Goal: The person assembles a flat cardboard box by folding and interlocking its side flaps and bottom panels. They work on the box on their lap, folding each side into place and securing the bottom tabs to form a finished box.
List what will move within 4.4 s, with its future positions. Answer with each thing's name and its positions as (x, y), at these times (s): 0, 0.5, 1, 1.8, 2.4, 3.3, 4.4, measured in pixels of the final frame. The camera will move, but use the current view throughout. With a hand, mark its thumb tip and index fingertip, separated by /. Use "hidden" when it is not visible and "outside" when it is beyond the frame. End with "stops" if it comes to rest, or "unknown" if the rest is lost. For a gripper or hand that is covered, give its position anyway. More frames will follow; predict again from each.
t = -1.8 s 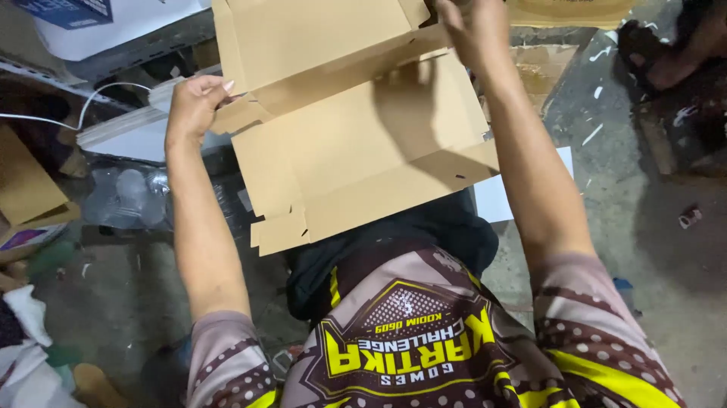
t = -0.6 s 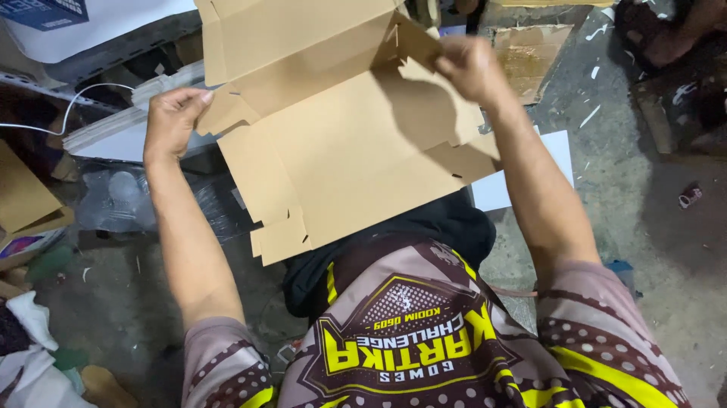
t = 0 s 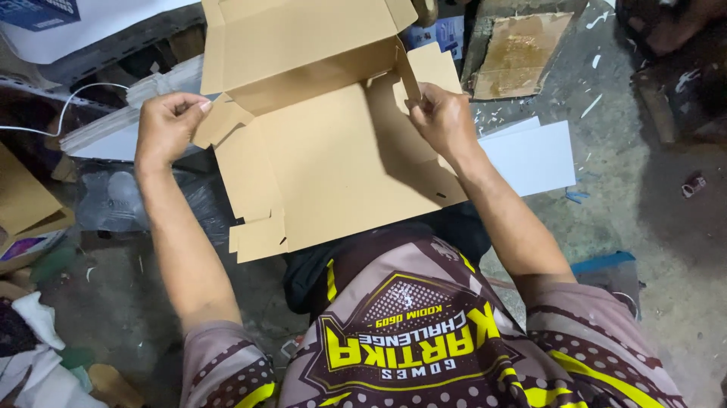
brown folding cardboard box: (327, 113) (325, 111) (323, 112) (321, 107) (318, 103) (315, 102) (309, 98)
left hand: (205, 106)/(207, 102) (209, 75)/(202, 85) (400, 88)/(420, 78) (397, 82)/(408, 85) (401, 93)/(411, 82) (403, 97)/(418, 87) (400, 80)/(410, 76)
right hand: (418, 104)/(420, 109) (410, 107)/(416, 115) (418, 109)/(421, 114) (430, 168)/(434, 155) (425, 152)/(444, 126) (426, 129)/(430, 144) (427, 130)/(423, 130)

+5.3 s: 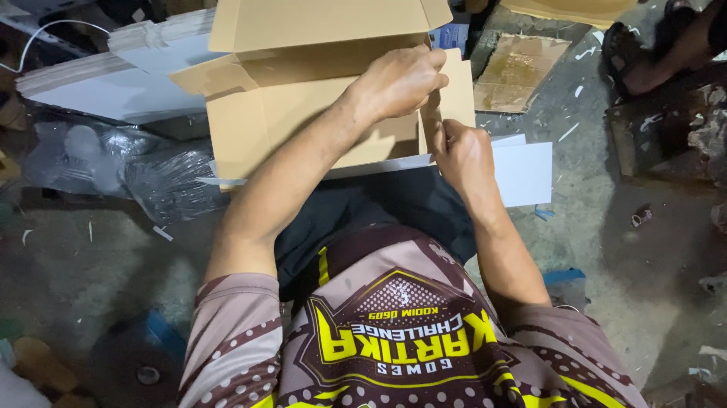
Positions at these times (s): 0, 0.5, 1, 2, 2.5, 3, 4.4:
left hand: (421, 83)/(433, 83) (412, 84)/(449, 80) (405, 101)/(449, 90) (427, 92)/(429, 100) (431, 104)/(434, 104) (431, 101)/(437, 103) (337, 186)/(337, 183)
right hand: (440, 126)/(451, 149) (437, 123)/(456, 148) (435, 117)/(445, 139) (450, 116)/(447, 117) (449, 119)/(443, 110) (447, 108)/(449, 118) (430, 53)/(428, 53)

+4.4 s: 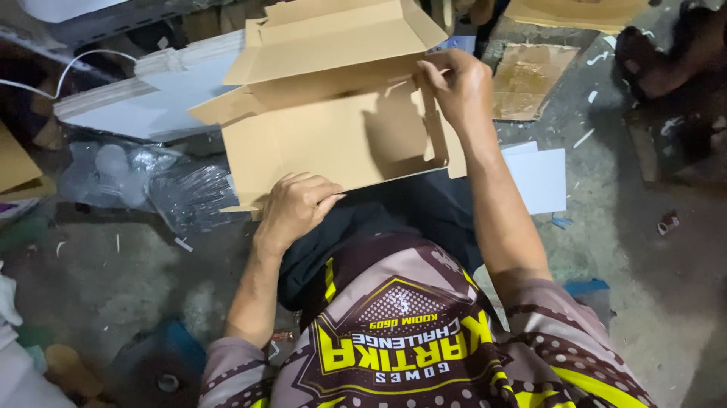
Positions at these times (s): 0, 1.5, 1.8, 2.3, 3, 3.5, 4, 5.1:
brown folding cardboard box: (335, 100) (332, 107) (321, 114) (332, 110) (334, 107) (334, 106) stops
left hand: (340, 197)/(340, 194) (173, 196)/(188, 190) (272, 242)/(270, 218) (286, 221)/(284, 204) (291, 214)/(285, 201) (234, 187)/(226, 169) (235, 110)/(222, 103) (264, 119)/(242, 148)
right hand: (427, 66)/(426, 66) (323, 201)/(321, 200) (317, 204)/(313, 200) (315, 201)/(318, 202) (300, 209)/(276, 191) (309, 208)/(274, 191) (309, 204)/(270, 187) (302, 208)/(267, 187)

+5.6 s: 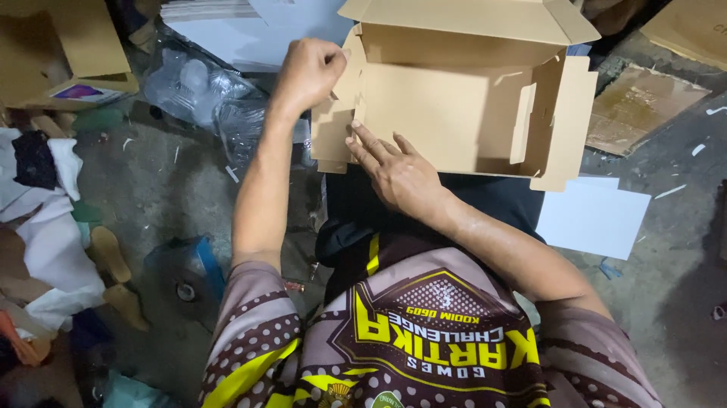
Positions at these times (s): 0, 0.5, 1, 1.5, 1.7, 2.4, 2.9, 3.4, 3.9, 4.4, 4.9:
brown folding cardboard box: (452, 73) (455, 74) (455, 73) (467, 92) (464, 93) (465, 96) (466, 95) (470, 90) (470, 89) (456, 90) (456, 90)
left hand: (345, 55)/(329, 78) (350, 49)/(321, 72) (350, 60)/(323, 81) (364, 74)/(340, 94) (363, 74)/(342, 97) (364, 96)/(362, 87) (360, 92)/(364, 88) (368, 113)/(357, 114) (364, 110)/(362, 119) (356, 120)/(354, 130) (354, 88)/(347, 69)
right hand: (374, 172)/(350, 140) (372, 169)/(349, 139) (376, 171)/(345, 143) (341, 163)/(367, 142) (348, 159)/(379, 157) (368, 157)/(374, 164) (368, 158)/(371, 167) (365, 155)/(374, 164) (568, 133)/(573, 130) (545, 138)/(548, 145) (584, 117)/(577, 95)

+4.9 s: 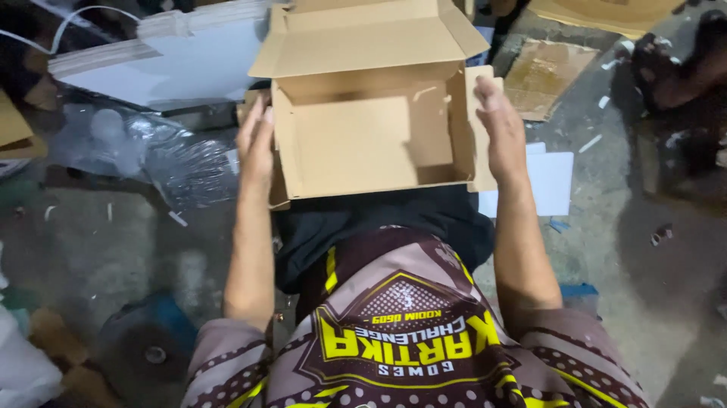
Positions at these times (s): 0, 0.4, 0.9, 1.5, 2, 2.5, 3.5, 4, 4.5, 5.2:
brown folding cardboard box: (370, 97) (367, 95) (369, 95) (378, 97) (354, 92) (334, 84) (293, 100) (305, 110) (324, 104) (328, 109)
left hand: (271, 113)/(260, 95) (273, 116)/(275, 85) (277, 113)/(272, 81) (265, 55)/(281, 51) (255, 88)/(261, 92) (237, 112)/(245, 109) (296, 164)/(288, 150) (307, 181)/(304, 174) (321, 179)/(317, 172) (307, 171)/(315, 170)
right hand: (489, 101)/(480, 82) (479, 97)/(441, 61) (480, 109)/(472, 80) (464, 150)/(457, 130) (462, 113)/(459, 102) (327, 218)/(328, 179) (410, 149)/(415, 147) (415, 160)/(428, 163) (428, 169)/(437, 172) (419, 205)/(412, 191)

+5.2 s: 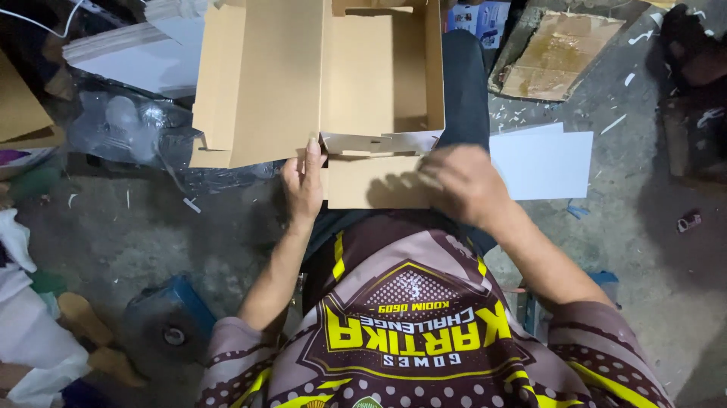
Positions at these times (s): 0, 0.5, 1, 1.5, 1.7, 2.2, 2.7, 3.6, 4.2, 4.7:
brown folding cardboard box: (335, 84) (340, 86) (346, 82) (350, 75) (347, 71) (350, 67) (351, 63) (346, 65) (337, 72) (339, 72)
left hand: (314, 148)/(323, 149) (332, 167)/(329, 176) (371, 137)/(374, 134) (377, 134)/(384, 122) (384, 129)/(388, 118) (390, 127)/(401, 119) (388, 127)/(403, 119) (394, 132)/(403, 125) (341, 180)/(328, 151) (341, 152)/(335, 132)
right hand: (428, 181)/(421, 166) (410, 206)/(409, 190) (420, 200)/(418, 191) (435, 157)/(444, 141) (429, 130)/(445, 110) (444, 121)/(461, 106) (453, 139)/(459, 125) (413, 135)/(412, 112) (403, 134)/(417, 137) (403, 134)/(413, 135)

